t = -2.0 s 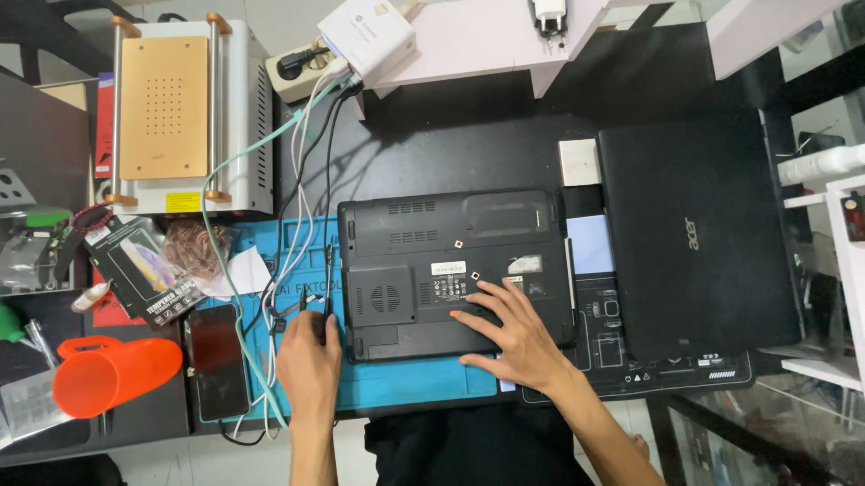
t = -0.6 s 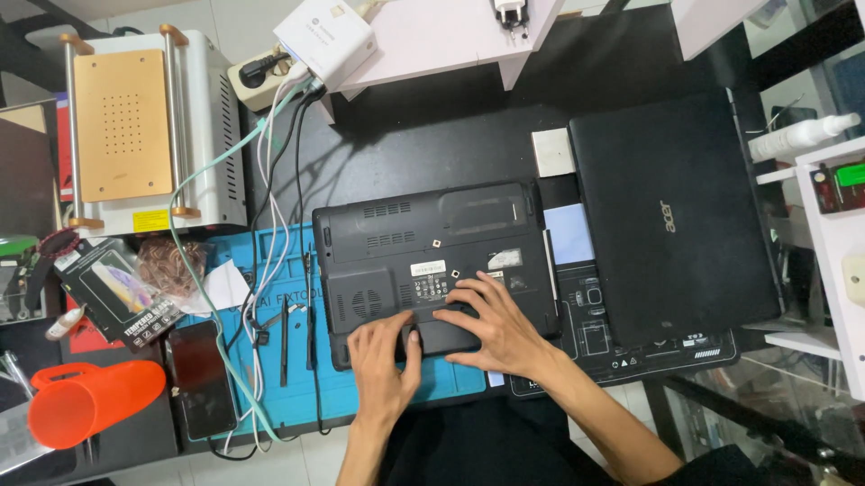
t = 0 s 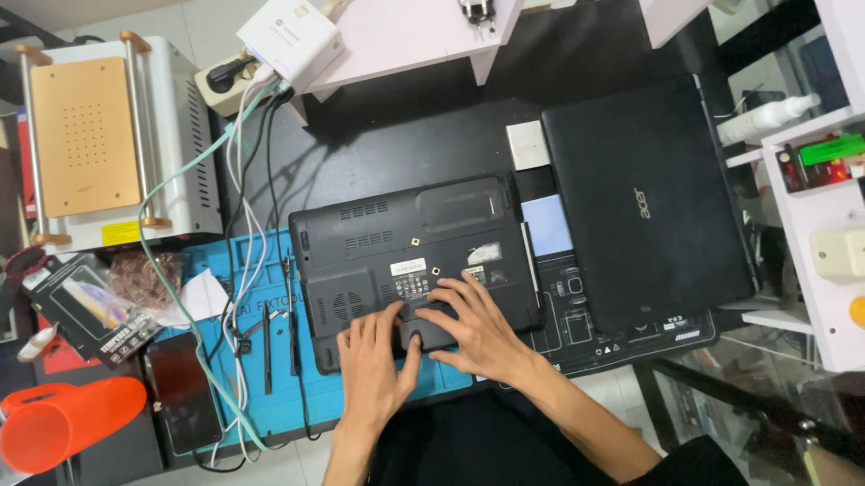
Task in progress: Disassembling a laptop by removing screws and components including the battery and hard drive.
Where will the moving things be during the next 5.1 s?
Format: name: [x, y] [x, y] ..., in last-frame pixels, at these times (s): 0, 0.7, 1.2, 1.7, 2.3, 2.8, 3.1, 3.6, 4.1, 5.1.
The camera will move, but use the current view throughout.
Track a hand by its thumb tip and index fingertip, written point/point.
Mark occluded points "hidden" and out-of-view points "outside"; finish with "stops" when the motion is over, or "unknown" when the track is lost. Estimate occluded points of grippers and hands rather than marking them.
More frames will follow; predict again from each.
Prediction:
left hand: [416, 341]/[399, 304] [417, 358]/[393, 309] [425, 353]/[400, 306] [424, 351]/[401, 306] [406, 357]/[384, 318] [395, 364]/[372, 323] [400, 358]/[366, 313] [397, 354]/[364, 311] [435, 352]/[422, 310] [446, 313]/[425, 272]
right hand: [433, 359]/[419, 312] [439, 361]/[428, 312] [445, 356]/[433, 307] [445, 353]/[435, 304] [443, 356]/[432, 308] [434, 356]/[421, 309] [434, 358]/[420, 312] [434, 360]/[418, 310] [455, 356]/[450, 298] [453, 356]/[452, 281]

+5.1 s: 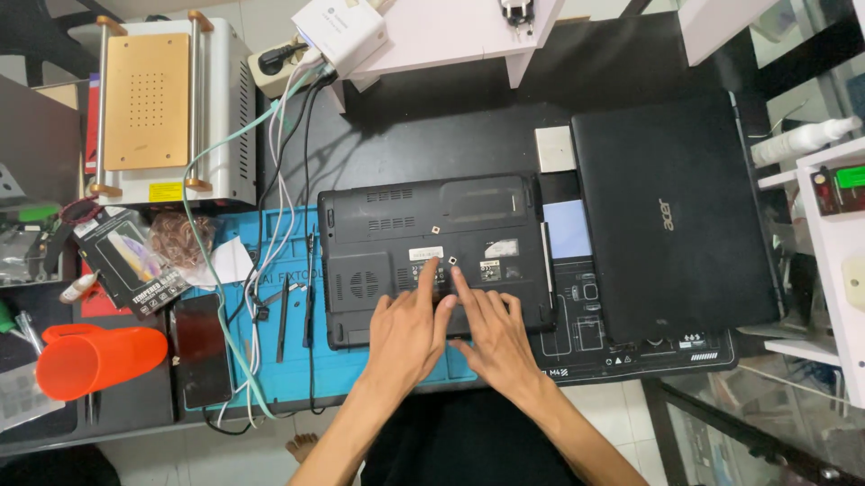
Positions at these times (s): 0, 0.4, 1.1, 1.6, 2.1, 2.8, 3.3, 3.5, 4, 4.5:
long black laptop battery: [450, 323] [450, 323] hidden hidden hidden [456, 333] [441, 351] [438, 356] [438, 356] [447, 334]
left hand: [451, 298]/[434, 257] [465, 303]/[444, 251] [486, 317]/[456, 256] [482, 311]/[459, 253] [478, 315]/[443, 251] [467, 307]/[449, 252] [418, 357]/[409, 326] [412, 380]/[398, 344] [397, 369]/[395, 347] [393, 334]/[393, 326]
right hand: [454, 345]/[460, 269] [452, 345]/[460, 265] [468, 328]/[460, 275] [470, 332]/[467, 273] [466, 337]/[459, 267] [462, 341]/[453, 278] [474, 363]/[462, 339] [481, 371]/[468, 348] [465, 369]/[473, 343] [516, 342]/[513, 336]

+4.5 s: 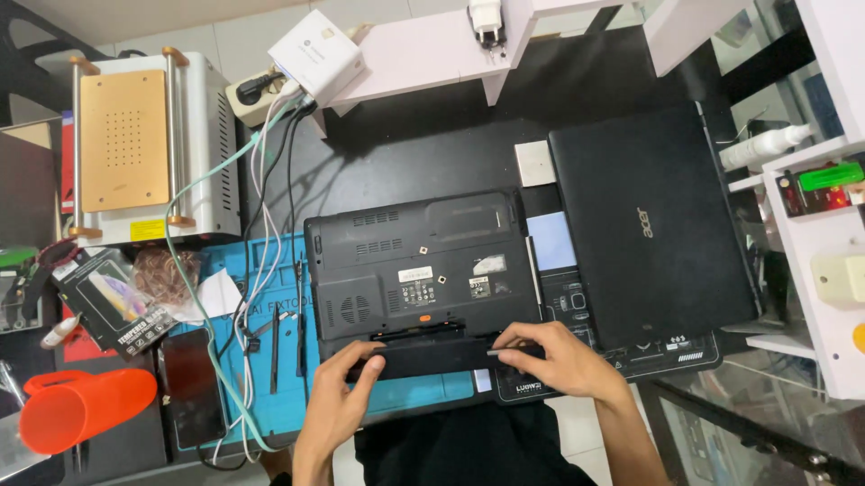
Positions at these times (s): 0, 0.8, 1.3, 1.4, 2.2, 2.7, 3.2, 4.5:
long black laptop battery: [432, 356] [416, 157] [425, 161] [443, 168] [691, 202] [707, 216] [687, 206] [687, 206]
left hand: [379, 361]/[379, 352] [363, 178]/[342, 157] [373, 178]/[353, 147] [389, 178]/[372, 145] [675, 127]/[675, 93] [744, 109]/[724, 90] [472, 198]/[470, 171] [346, 378]/[323, 344]
right hand: [501, 358]/[499, 351] [475, 152]/[480, 131] [482, 154]/[493, 133] [513, 168]/[523, 146] [699, 266]/[726, 270] [701, 271]/[728, 276] [583, 271]/[599, 258] [416, 371]/[404, 330]

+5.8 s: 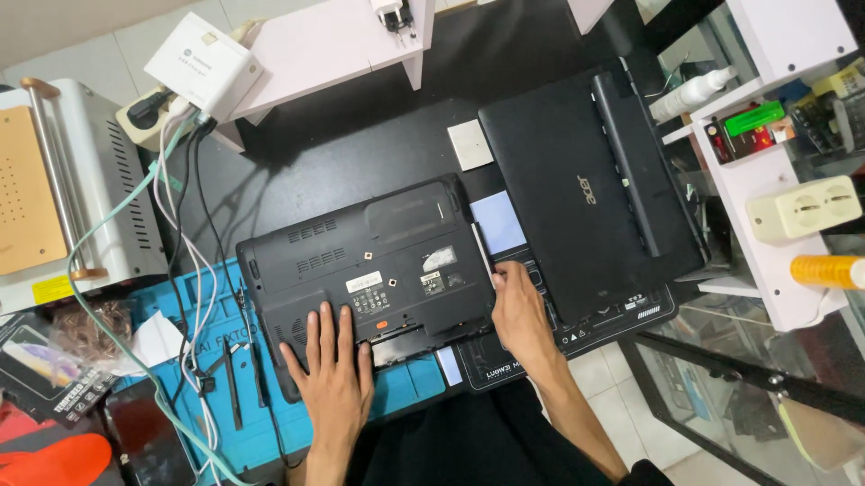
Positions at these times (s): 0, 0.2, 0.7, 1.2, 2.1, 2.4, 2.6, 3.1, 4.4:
black laptop with labelled underside: [368, 285] [368, 285] [367, 283] [361, 290] [348, 300] stops
silver optical drive: [484, 254] [491, 252] [491, 257] [484, 264] [488, 300] [491, 303] [491, 305] [499, 305] [517, 330]
left hand: [363, 346]/[342, 311] [363, 342]/[343, 308] [343, 351]/[284, 320] [323, 368]/[254, 333] [298, 370]/[230, 338] [305, 366]/[259, 331] [385, 340]/[370, 301] [454, 322]/[451, 282] [464, 315]/[465, 278]
right hand: [498, 274]/[500, 269] [509, 269]/[510, 263] [508, 268]/[510, 268] [503, 272]/[506, 269] [509, 310]/[510, 304] [520, 313]/[518, 306] [518, 322]/[515, 311] [533, 333]/[525, 322] [566, 356]/[556, 352]

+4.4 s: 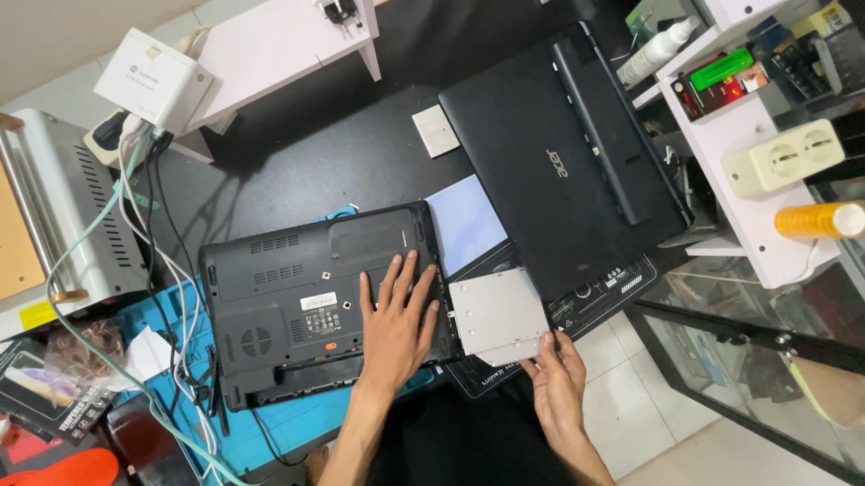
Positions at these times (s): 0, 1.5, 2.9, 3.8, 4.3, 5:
black laptop with labelled underside: [328, 304] [328, 304] [342, 302] [310, 287] [329, 299] [328, 306]
silver optical drive: [499, 315] [554, 159] [545, 159] stops
left hand: [435, 306]/[431, 268] [551, 165]/[541, 114] [264, 357]/[212, 351] [239, 344]/[184, 334] [260, 353]/[216, 341] [215, 374]/[220, 353]
right hand: [550, 336]/[540, 333] [583, 233]/[608, 193] [430, 274]/[439, 226] [424, 256]/[428, 205] [438, 275]/[441, 228] [375, 364]/[355, 304]

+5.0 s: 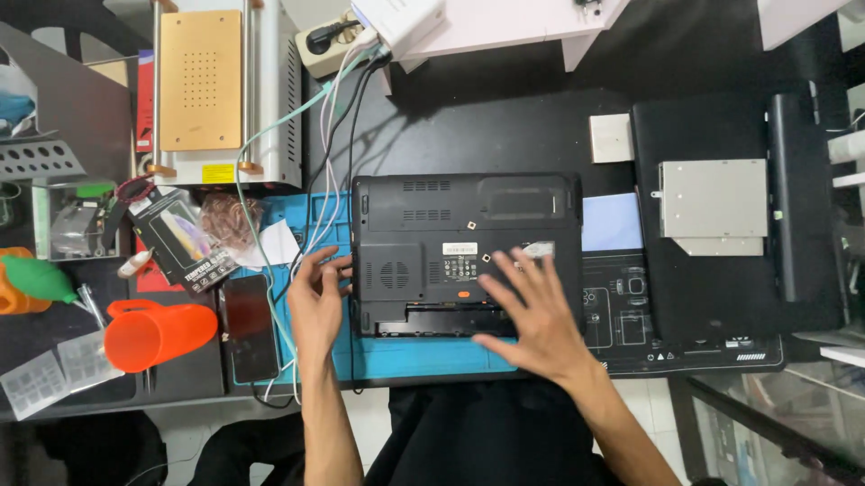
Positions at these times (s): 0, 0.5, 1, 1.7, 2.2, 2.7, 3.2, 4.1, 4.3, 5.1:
black laptop with labelled underside: [466, 255] [468, 255] [485, 252] [483, 244] [483, 244] [483, 244] [492, 247] [479, 257] [483, 260] [477, 256]
black-handled screwdriver: hidden [325, 270] [320, 271] [340, 255] [340, 280] [340, 280] [340, 280] [340, 280] [342, 275] [334, 274]
left hand: [332, 268]/[340, 252] [328, 276]/[328, 261] [348, 279]/[346, 265] [363, 261]/[350, 252] [625, 307]/[634, 273] [654, 312]/[647, 272] [479, 255]/[469, 217] [389, 277]/[362, 246] [355, 277]/[344, 254] [333, 287]/[325, 286]
right hand: [483, 326]/[497, 264] [462, 343]/[452, 298] [463, 341]/[455, 305] [468, 340]/[465, 309] [725, 367]/[791, 390] [742, 379]/[784, 389] [614, 290]/[646, 265] [570, 272]/[599, 224] [563, 264]/[594, 221] [451, 264]/[454, 216]

